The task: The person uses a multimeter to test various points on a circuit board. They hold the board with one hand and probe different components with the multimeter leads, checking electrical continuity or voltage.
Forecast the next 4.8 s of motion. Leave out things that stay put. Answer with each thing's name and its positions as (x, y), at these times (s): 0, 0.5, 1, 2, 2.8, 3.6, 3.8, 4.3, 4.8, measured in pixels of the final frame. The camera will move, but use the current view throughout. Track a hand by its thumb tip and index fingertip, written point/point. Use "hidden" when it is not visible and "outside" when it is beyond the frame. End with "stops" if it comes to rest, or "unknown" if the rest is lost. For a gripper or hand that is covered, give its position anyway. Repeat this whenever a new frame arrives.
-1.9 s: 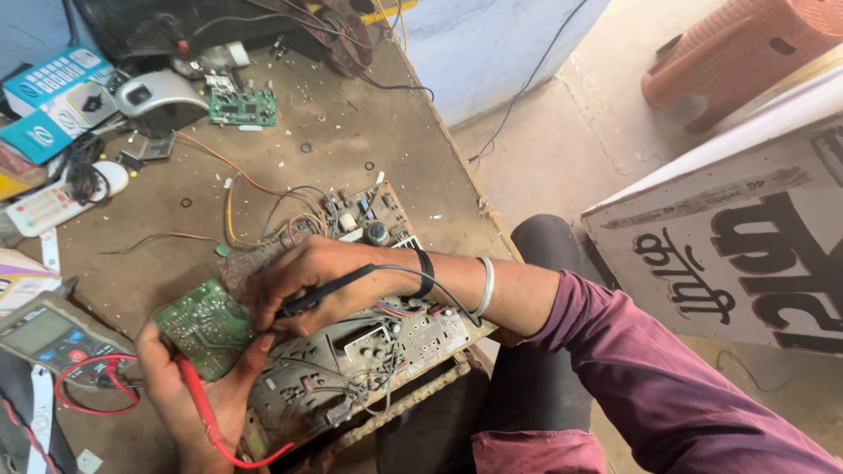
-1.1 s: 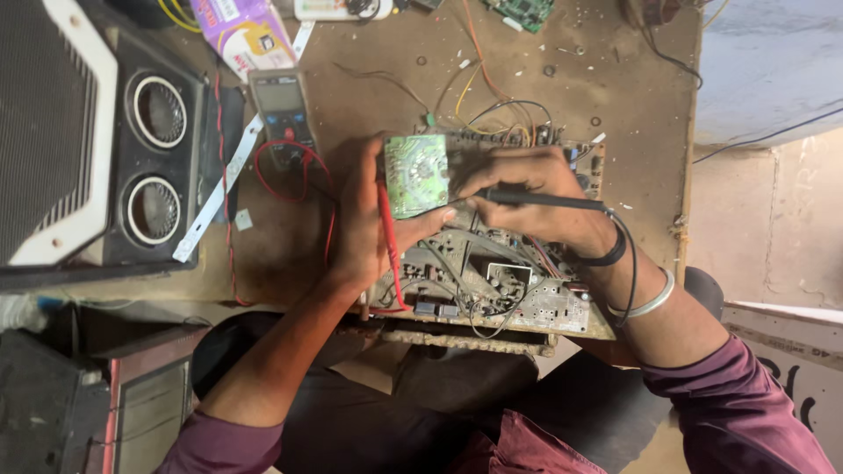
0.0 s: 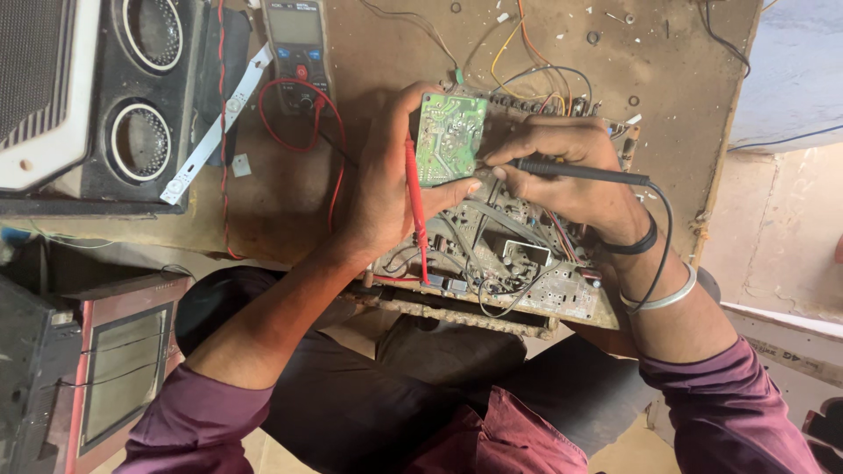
small green circuit board: (450, 138) (465, 136) (486, 132) (449, 130) (449, 139) (446, 138) (446, 137) (448, 141) (452, 146)
red multimeter probe: (414, 184) (424, 189) (413, 179) (374, 165) (368, 169) (350, 164) stops
black multimeter probe: (576, 171) (608, 158) (563, 167) (583, 170) (565, 187) (572, 182) (577, 176) (590, 171) (586, 154)
left hand: (478, 188)/(439, 90) (474, 185)/(451, 93) (455, 145)/(445, 72) (432, 160)/(443, 77) (433, 154)/(463, 95) (427, 147)/(458, 93) (426, 147)/(456, 95) (426, 131)/(458, 106) (430, 131)/(464, 109)
right hand: (506, 170)/(494, 159) (529, 124)/(514, 109) (505, 151)/(530, 123) (523, 164)/(529, 148) (503, 186)/(502, 168) (504, 180)/(514, 162) (511, 170)/(518, 155) (523, 153)/(526, 148) (534, 142)/(534, 120)

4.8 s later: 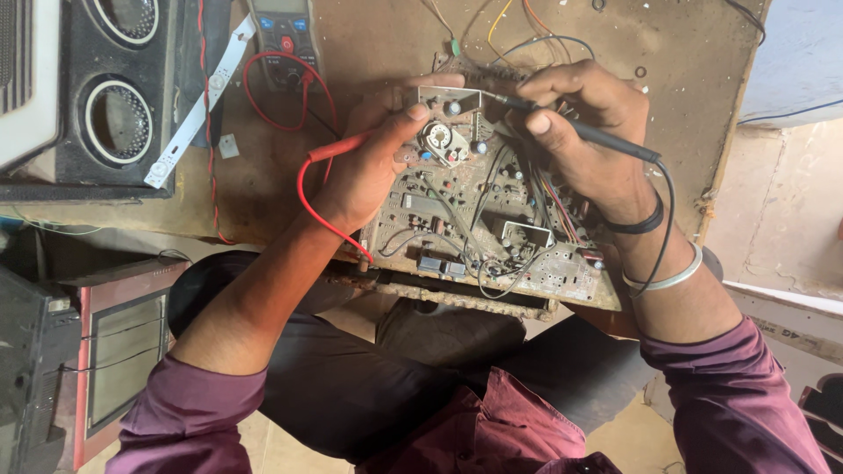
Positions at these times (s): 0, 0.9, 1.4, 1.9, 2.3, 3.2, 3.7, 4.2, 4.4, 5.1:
small green circuit board: (445, 125) (465, 124) (474, 127) (484, 143) (482, 144) (490, 97) (477, 98) (455, 108) (460, 121) (457, 117)
red multimeter probe: (340, 146) (405, 178) (416, 182) (416, 192) (413, 184) (406, 166) (405, 163) (381, 146) stops
black multimeter probe: (587, 132) (573, 143) (576, 141) (620, 126) (568, 143) (573, 142) (565, 140) (545, 140) (527, 148) (533, 138)
left hand: (422, 110)/(458, 85) (457, 144)/(468, 87) (465, 147)/(479, 77) (465, 156)/(496, 93) (471, 172)/(465, 61) (442, 134)/(432, 73) (445, 127)/(447, 86) (433, 118)/(444, 82) (431, 123)/(445, 93) (427, 120)/(437, 87)
right hand: (531, 119)/(533, 96) (502, 136)/(508, 109) (506, 137)/(512, 112) (542, 116)/(534, 99) (511, 129)/(508, 94) (526, 92)/(542, 72) (506, 108)/(522, 81) (485, 154)/(496, 89) (476, 194)/(488, 89) (484, 165)/(497, 68)

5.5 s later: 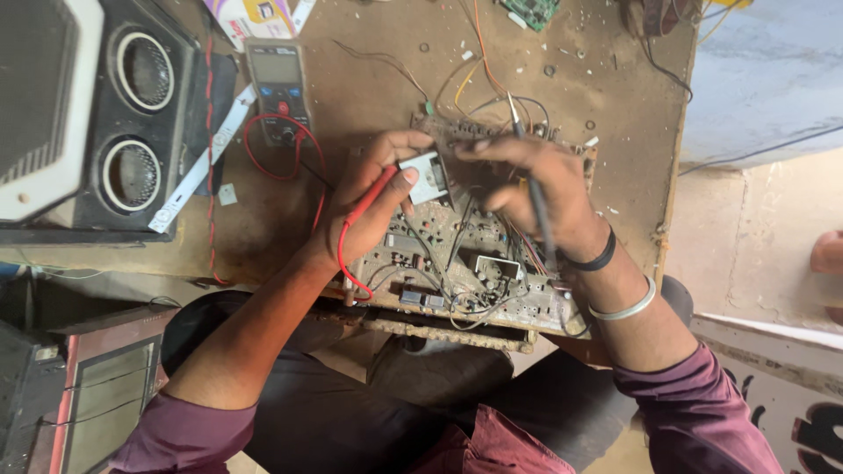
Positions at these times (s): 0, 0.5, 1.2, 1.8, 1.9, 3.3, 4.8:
small green circuit board: (429, 174) (443, 181) (448, 170) (447, 151) (446, 151) (452, 143) (442, 170)
red multimeter probe: (371, 194) (381, 200) (387, 205) (393, 229) (394, 230) (386, 193) (404, 199)
black multimeter probe: (536, 195) (478, 179) (491, 168) (503, 171) (497, 171) (511, 158) (506, 176)
left hand: (413, 171)/(425, 143) (424, 183)/(438, 153) (430, 186)/(448, 157) (442, 206)/(456, 145) (443, 208)/(458, 149) (427, 177)/(406, 121) (447, 209)/(428, 132)
right hand: (482, 214)/(475, 130) (448, 226)/(435, 138) (457, 190)/(451, 128) (461, 193)/(469, 128) (461, 197)/(464, 126) (466, 179)/(473, 111) (462, 199)/(452, 127)

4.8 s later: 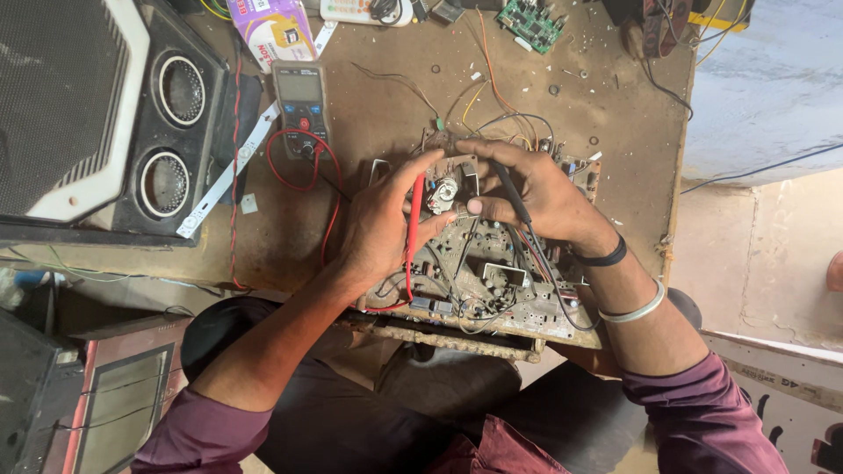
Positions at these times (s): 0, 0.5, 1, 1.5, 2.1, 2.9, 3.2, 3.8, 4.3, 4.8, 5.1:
small green circuit board: (450, 186) (446, 181) (447, 183) (455, 174) (443, 180) (437, 192) (436, 187) (452, 209) (462, 207) (465, 210) (462, 222)
red multimeter probe: (415, 213) (415, 211) (418, 214) (403, 211) (392, 200) (339, 200) (354, 199) (402, 203) (401, 172) (377, 205) (387, 215)
black multimeter probe: (511, 191) (514, 184) (515, 185) (518, 179) (517, 197) (544, 199) (505, 217) (521, 183) (526, 184) (525, 184) (524, 206)
left hand: (455, 222)/(437, 151) (457, 220)/(432, 151) (454, 218)/(430, 151) (442, 191)/(428, 147) (439, 185)/(440, 150) (397, 174)/(431, 143) (400, 160)/(426, 146) (442, 194)/(450, 164) (416, 171)/(423, 141) (421, 208)/(424, 192) (432, 224)/(429, 210)
right hand: (470, 213)/(460, 146) (473, 192)/(467, 135) (472, 192)/(469, 130) (472, 200)/(477, 138) (480, 192)/(466, 154) (497, 194)/(505, 176) (471, 212)/(475, 198) (475, 203)/(471, 168) (485, 190)/(483, 173) (485, 195)/(481, 175) (482, 205)/(474, 187)

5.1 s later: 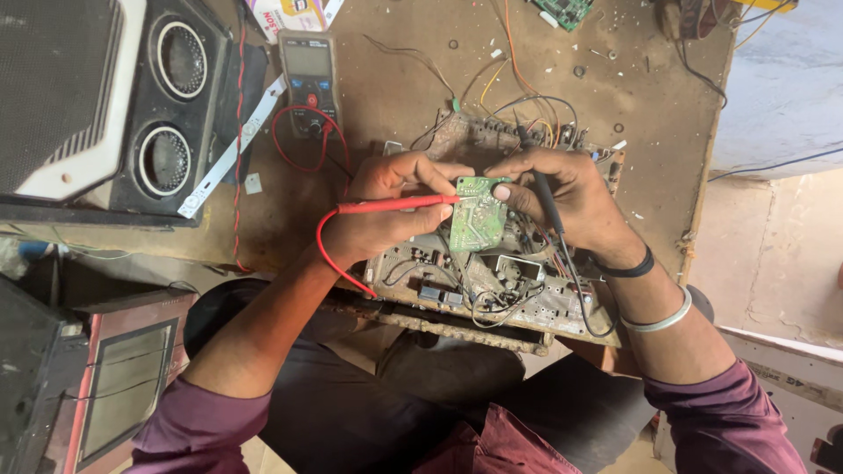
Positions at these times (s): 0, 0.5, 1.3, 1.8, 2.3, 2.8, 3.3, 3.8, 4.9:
small green circuit board: (479, 213) (478, 213) (480, 210) (479, 213) (479, 215) (483, 212) (480, 211) (486, 215) (470, 178)
red multimeter probe: (400, 203) (404, 199) (394, 195) (392, 195) (394, 194) (400, 191) (397, 192) (395, 195) (376, 189)
black multimeter probe: (547, 199) (546, 200) (544, 180) (545, 180) (543, 182) (546, 177) (545, 175) (549, 179) (550, 203)
left hand: (448, 214)/(446, 199) (451, 208)/(448, 197) (444, 205)/(440, 190) (443, 199)/(440, 189) (446, 202)/(437, 189) (451, 200)/(445, 185) (456, 198)/(450, 177) (462, 198)/(476, 178) (440, 173)/(450, 150)
right hand: (501, 196)/(493, 176) (498, 195)/(492, 176) (500, 193)/(498, 174) (499, 195)/(499, 177) (500, 196)/(499, 177) (503, 192)/(502, 165) (502, 196)/(501, 167) (506, 197)/(505, 169) (506, 212)/(509, 195)

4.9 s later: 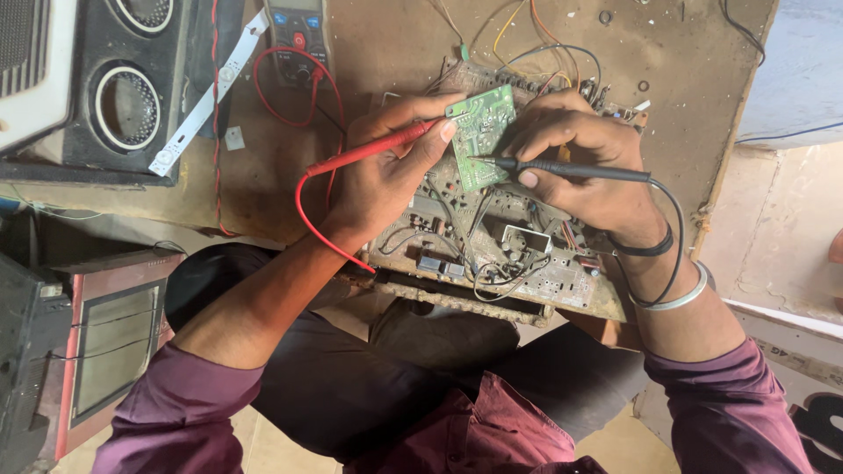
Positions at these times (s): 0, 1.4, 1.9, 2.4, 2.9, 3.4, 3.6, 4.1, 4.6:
black multimeter probe: (572, 169) (598, 146) (603, 146) (599, 146) (618, 145) (640, 105) (629, 108) (563, 151) (562, 151)
right hand: (520, 178)/(526, 158) (544, 142)/(552, 133) (553, 138)/(560, 130) (549, 138)/(556, 131) (570, 127)/(571, 129) (715, 73)/(607, 75) (669, 78)/(592, 52) (514, 139)/(509, 120) (512, 140)/(510, 119)

